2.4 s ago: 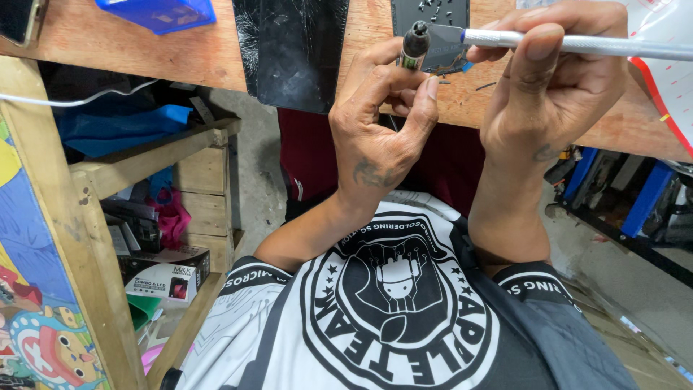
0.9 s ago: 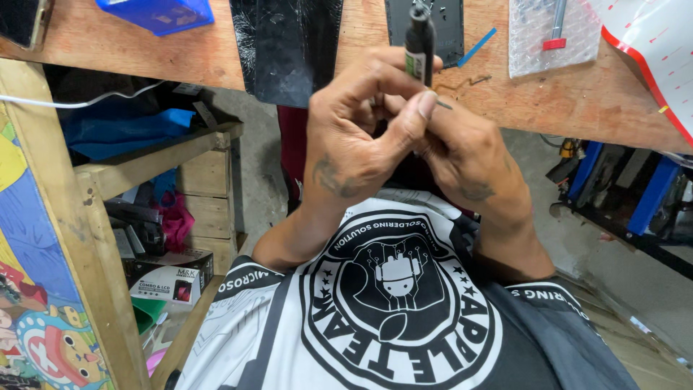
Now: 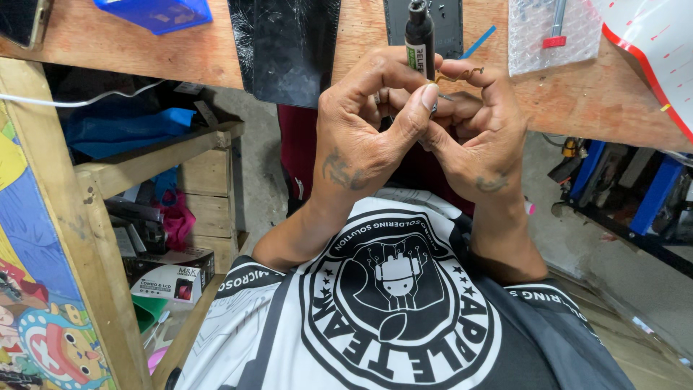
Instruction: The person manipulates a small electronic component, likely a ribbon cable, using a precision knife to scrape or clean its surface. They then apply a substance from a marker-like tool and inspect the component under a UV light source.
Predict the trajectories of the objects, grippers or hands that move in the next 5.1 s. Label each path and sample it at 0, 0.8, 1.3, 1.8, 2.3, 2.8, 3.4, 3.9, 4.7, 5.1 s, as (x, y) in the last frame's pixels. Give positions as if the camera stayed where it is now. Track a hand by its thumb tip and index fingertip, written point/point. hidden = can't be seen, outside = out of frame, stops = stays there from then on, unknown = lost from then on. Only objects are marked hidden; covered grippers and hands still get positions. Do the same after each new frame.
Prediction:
black syringe tube with green label: (419, 43) (405, 42) (426, 50) (433, 57) (430, 57) (430, 57) (400, 30) (377, 32) (382, 34) (382, 35)
silver precision knife: hidden hidden (617, 52) (580, 28) (573, 42) (572, 42) (574, 64) (513, 91) (504, 91) (504, 90)
small ribbon cable component: (442, 99) (420, 116) (443, 105) (447, 110) (445, 110) (445, 110) (421, 89) (414, 63) stops
left hand: (430, 96)/(428, 103) (415, 91)/(412, 98) (428, 97)/(421, 109) (433, 104)/(425, 117) (431, 104)/(422, 120) (431, 104)/(421, 118) (415, 75)/(416, 82) (401, 61)/(401, 75) (405, 61)/(404, 77) (406, 61)/(406, 77)
right hand: (416, 118)/(449, 72) (419, 139)/(431, 96) (609, 68)/(633, 38) (544, 33)/(581, 14) (529, 43)/(572, 15) (531, 44)/(575, 16) (534, 68)/(580, 46) (488, 104)/(519, 87) (473, 97)/(507, 92) (474, 98)/(507, 92)

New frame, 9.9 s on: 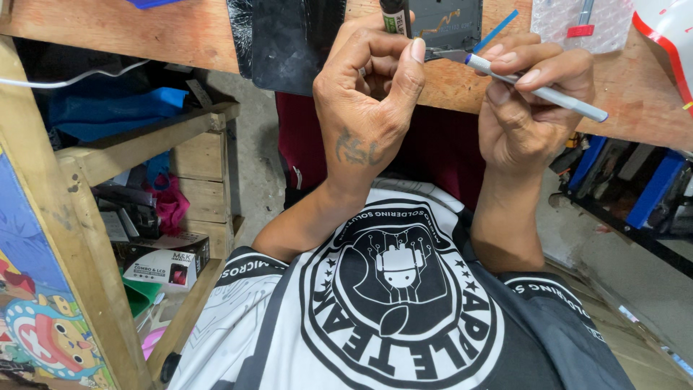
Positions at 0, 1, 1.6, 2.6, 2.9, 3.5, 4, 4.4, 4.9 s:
black syringe tube with green label: (396, 17) (398, 16) (398, 17) (399, 13) (406, 14) (404, 15) (398, 15) (393, 11) outside
silver precision knife: (525, 85) (551, 80) (537, 101) (559, 97) (563, 109) (558, 109) (578, 93) (600, 53) (532, 15)
small ribbon cable component: (432, 50) (433, 47) (435, 50) (438, 44) (444, 52) (444, 54) (438, 48) (434, 42) (442, 29)
left hand: (419, 46)/(417, 63) (417, 45)/(415, 62) (421, 48)/(421, 65) (425, 54)/(419, 50) (431, 60)/(426, 50) (432, 64)/(428, 47) (423, 58)/(415, 52) (421, 52)/(415, 52) (427, 36)/(421, 37)
right hand: (492, 89)/(528, 82) (533, 90)/(552, 63) (495, 85)/(556, 69) (524, 96)/(583, 79) (522, 101)/(590, 94) (521, 105)/(589, 95) (563, 97)/(593, 78) (573, 39)/(596, 7) (506, 37)/outside

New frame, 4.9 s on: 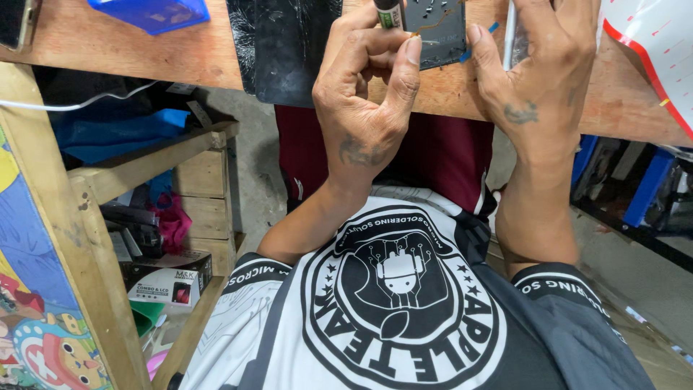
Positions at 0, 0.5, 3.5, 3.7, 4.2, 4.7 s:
black syringe tube with green label: (389, 13) outside hidden hidden hidden hidden
green UV lamp with fan: hidden hidden hidden hidden (470, 16) (454, 20)
left hand: (416, 49)/(410, 50) (418, 37)/(415, 39) (417, 42)/(417, 50) (417, 37)/(418, 44) (422, 31)/(420, 39) (426, 29)/(423, 36)
right hand: (489, 47)/outside (489, 44)/outside (508, 6)/outside (532, 28)/outside (487, 49)/outside (482, 61)/outside

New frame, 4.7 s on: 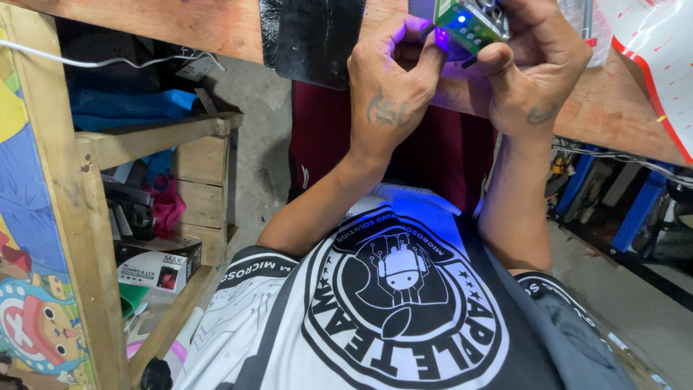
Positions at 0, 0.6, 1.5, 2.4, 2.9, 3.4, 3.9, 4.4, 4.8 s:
small ribbon cable component: (441, 35) (455, 29) (445, 35) hidden hidden (442, 38) (442, 37) (442, 37) hidden
green UV lamp with fan: (471, 22) (486, 19) (473, 24) (467, 23) (472, 22) (473, 24) (475, 23) (472, 23) (470, 25)
right hand: (495, 61)/outside (518, 41)/outside (503, 51)/outside (491, 57)/outside (495, 55)/outside (501, 51)/outside (504, 48)/outside (503, 48)/outside (499, 51)/outside

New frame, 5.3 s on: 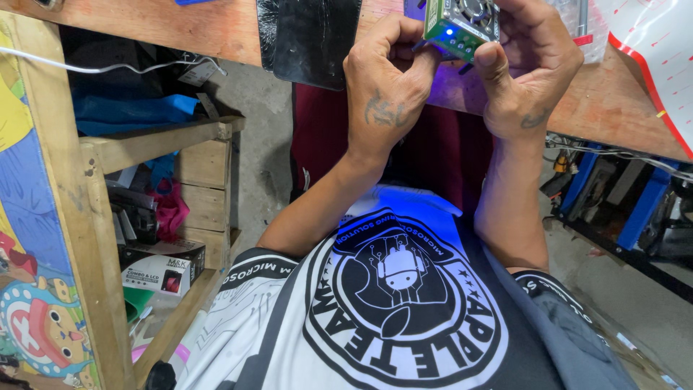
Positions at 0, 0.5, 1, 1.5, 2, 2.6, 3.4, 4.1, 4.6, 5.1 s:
right hand: (487, 56)/outside (484, 56)/outside (484, 61)/outside (482, 62)/outside (471, 65)/outside (458, 71)/(487, 2) (458, 74)/(492, 2) stops

